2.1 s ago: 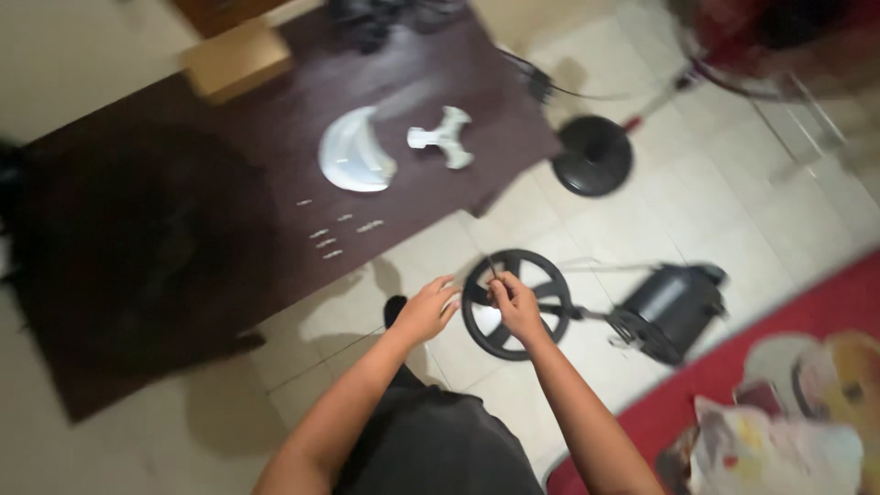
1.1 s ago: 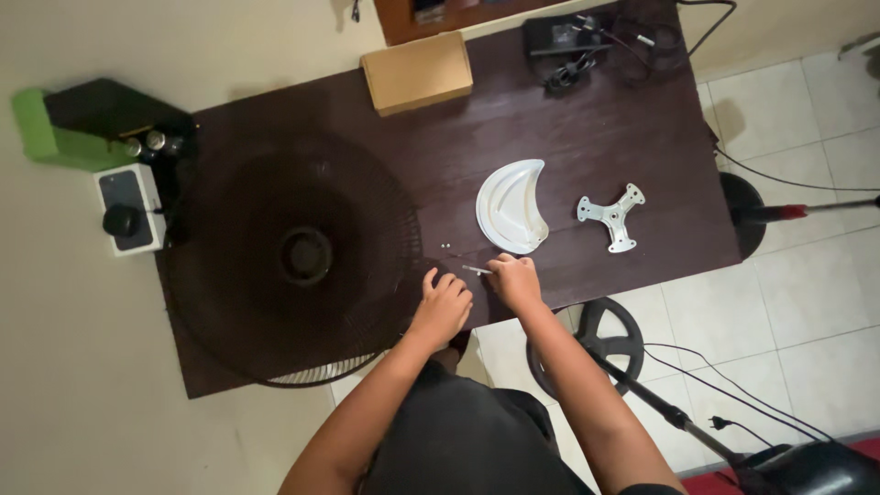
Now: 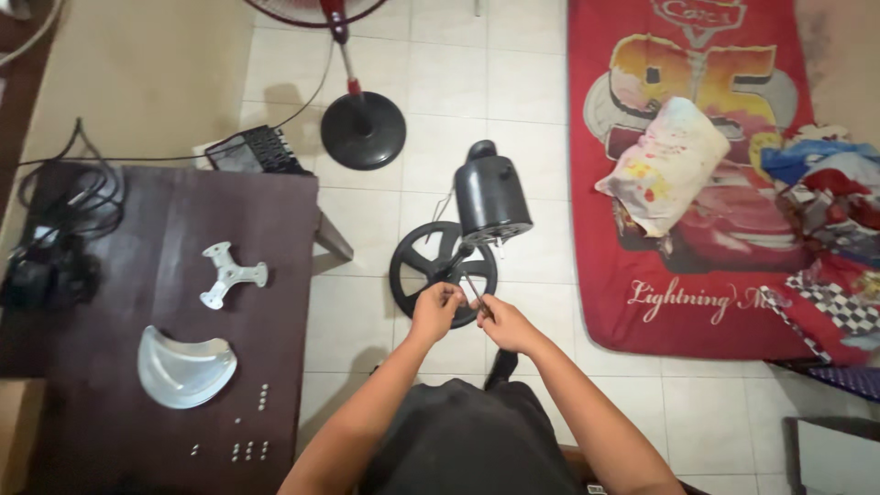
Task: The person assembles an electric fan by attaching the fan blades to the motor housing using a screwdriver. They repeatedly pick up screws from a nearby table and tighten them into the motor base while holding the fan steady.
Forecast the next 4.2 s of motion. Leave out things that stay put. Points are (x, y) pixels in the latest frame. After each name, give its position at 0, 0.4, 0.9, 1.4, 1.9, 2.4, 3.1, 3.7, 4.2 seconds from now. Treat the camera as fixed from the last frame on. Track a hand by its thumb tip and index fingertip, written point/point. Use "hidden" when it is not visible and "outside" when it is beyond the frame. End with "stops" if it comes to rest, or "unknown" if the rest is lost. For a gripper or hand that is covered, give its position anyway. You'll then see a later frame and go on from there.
screwdriver with yellow and black handle: (480, 301) (524, 296) (535, 288) (539, 284) (541, 269) (546, 264) (547, 255) stops
small silver screw: (452, 294) (501, 267) (505, 262) (510, 261) (520, 244) (524, 237) (530, 229) hidden hidden
left hand: (460, 293)/(460, 292) (493, 262)/(500, 260) (497, 257)/(504, 256) (504, 254)/(508, 257) (518, 238)/(515, 239) (524, 233)/(516, 231) (525, 227)/(522, 226) stops
right hand: (480, 318)/(472, 306) (519, 314)/(518, 298) (531, 299)/(525, 286) (536, 293)/(533, 277) (536, 279)/(537, 273) (541, 271)/(543, 260) (544, 262)/(547, 250) (542, 260)/(544, 249) (539, 261)/(541, 255)

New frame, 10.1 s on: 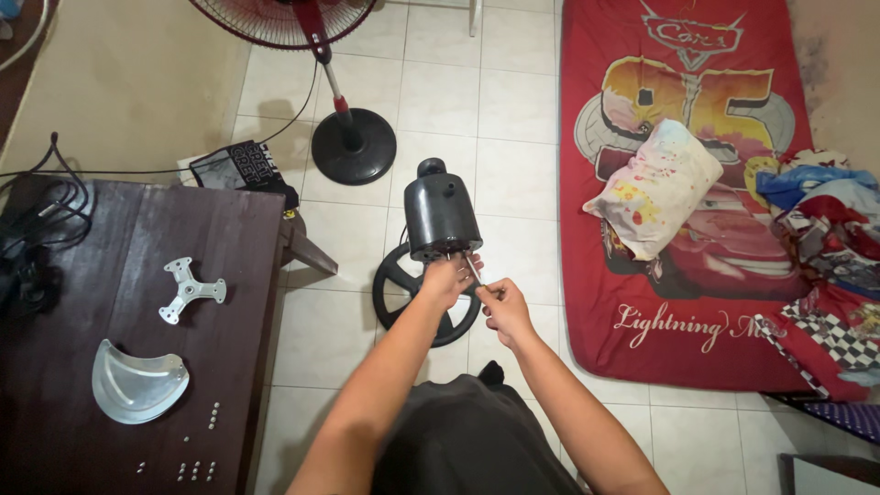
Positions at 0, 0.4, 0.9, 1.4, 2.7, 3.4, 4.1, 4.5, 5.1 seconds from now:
screwdriver with yellow and black handle: (478, 281) (479, 284) (488, 290) (498, 251) (505, 242) (470, 287) (475, 286) stops
right hand: (478, 290)/(488, 292) (477, 291)/(487, 295) (481, 300)/(490, 297) (481, 254)/(489, 243) (485, 244)/(491, 247) (467, 297)/(468, 275) (468, 295)/(468, 272) (471, 289)/(472, 267) (468, 287)/(471, 263)

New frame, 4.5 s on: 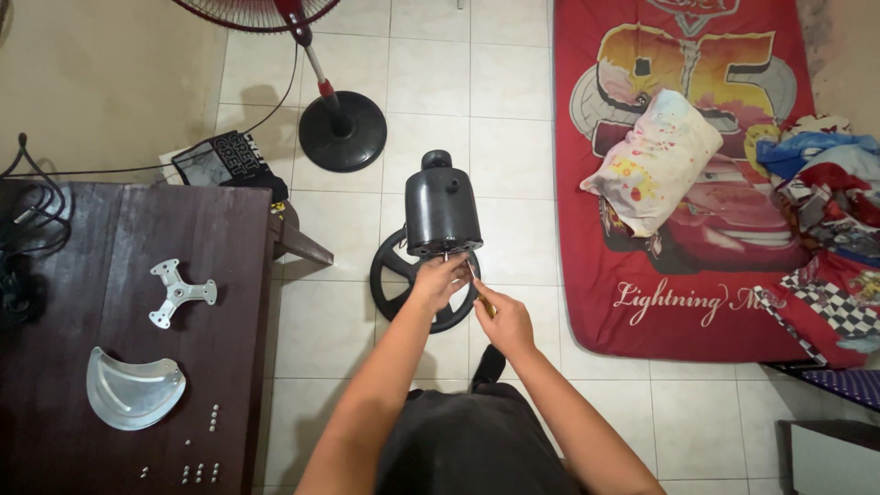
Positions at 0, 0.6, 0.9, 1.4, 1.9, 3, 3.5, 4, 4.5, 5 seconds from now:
screwdriver with yellow and black handle: (483, 297) (482, 295) (481, 295) (482, 295) (483, 294) (481, 282) (476, 278) (478, 278) (475, 276) (472, 273)
right hand: (476, 302)/(476, 279) (473, 301)/(475, 275) (472, 300)/(475, 275) (472, 299)/(476, 274) (474, 298)/(477, 275) (481, 291)/(484, 295) (479, 284)/(481, 292) (475, 286)/(485, 288) (479, 281)/(476, 283) (480, 292)/(477, 275)

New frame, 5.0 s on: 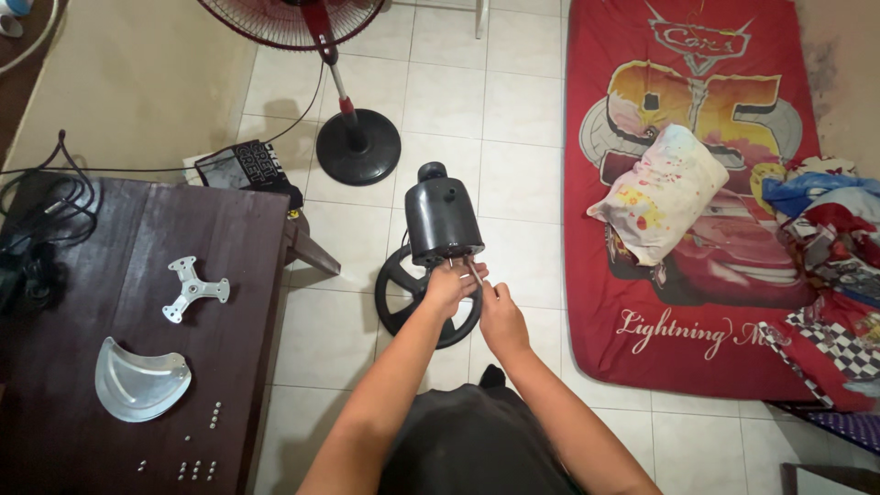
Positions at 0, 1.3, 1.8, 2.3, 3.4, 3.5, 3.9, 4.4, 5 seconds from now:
screwdriver with yellow and black handle: (480, 282) (479, 291) (478, 293) (473, 289) (482, 285) (482, 285) (484, 290) (483, 287) (481, 309)
left hand: (467, 267)/(471, 258) (465, 259)/(464, 257) (463, 255)/(463, 256) (453, 250)/(462, 253) (464, 256)/(476, 258) (464, 255)/(476, 257) (466, 258)/(472, 258) (472, 254)/(474, 257) (466, 258)/(474, 262)
right hand: (486, 302)/(485, 285) (479, 299)/(480, 301) (476, 297)/(477, 302) (480, 290)/(472, 296) (479, 288)/(485, 288) (481, 287)/(483, 293) (491, 276)/(487, 295) (489, 295)/(483, 302) (486, 309)/(474, 314)

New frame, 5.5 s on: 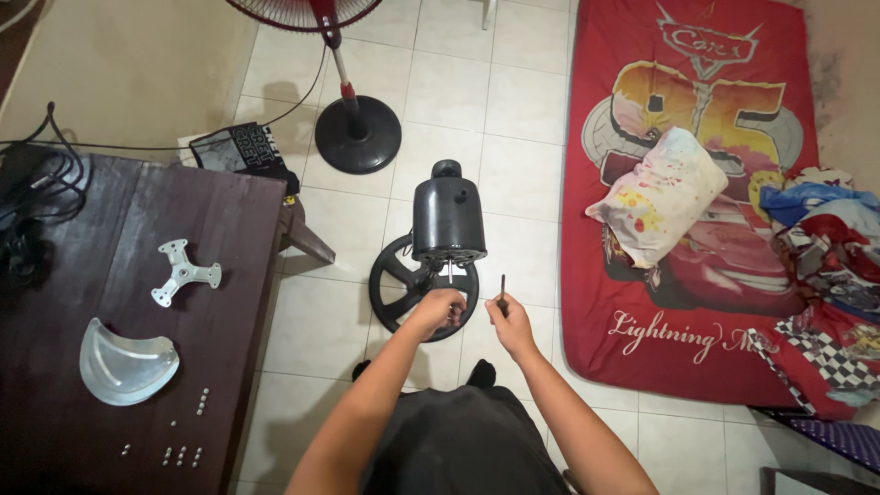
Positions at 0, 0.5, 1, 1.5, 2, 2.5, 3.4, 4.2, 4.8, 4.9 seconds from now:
screwdriver with yellow and black handle: (502, 297) (500, 284) (457, 283) (455, 300) (451, 293) (468, 282) (472, 249) (477, 249) (478, 255) (477, 262)
black standing fan without blades: (448, 219) (448, 219) (443, 232) (435, 246) (433, 241) (428, 222) (428, 219) (429, 218) (428, 220) (423, 227)
left hand: (460, 299)/(461, 307) (406, 276)/(404, 282) (432, 273)/(415, 271) (441, 290)/(387, 240) (438, 281)/(425, 227) (442, 252)/(419, 204) (440, 245)/(414, 198) (440, 239)/(411, 197) (423, 252)/(381, 212) (415, 265)/(382, 245)
right hand: (489, 302)/(491, 312) (484, 281)/(478, 292) (444, 285)/(444, 299) (441, 306)/(441, 315) (435, 295)/(436, 298) (451, 282)/(442, 292) (461, 250)/(458, 240) (468, 243)/(464, 270) (467, 251)/(463, 271) (462, 257)/(459, 269)

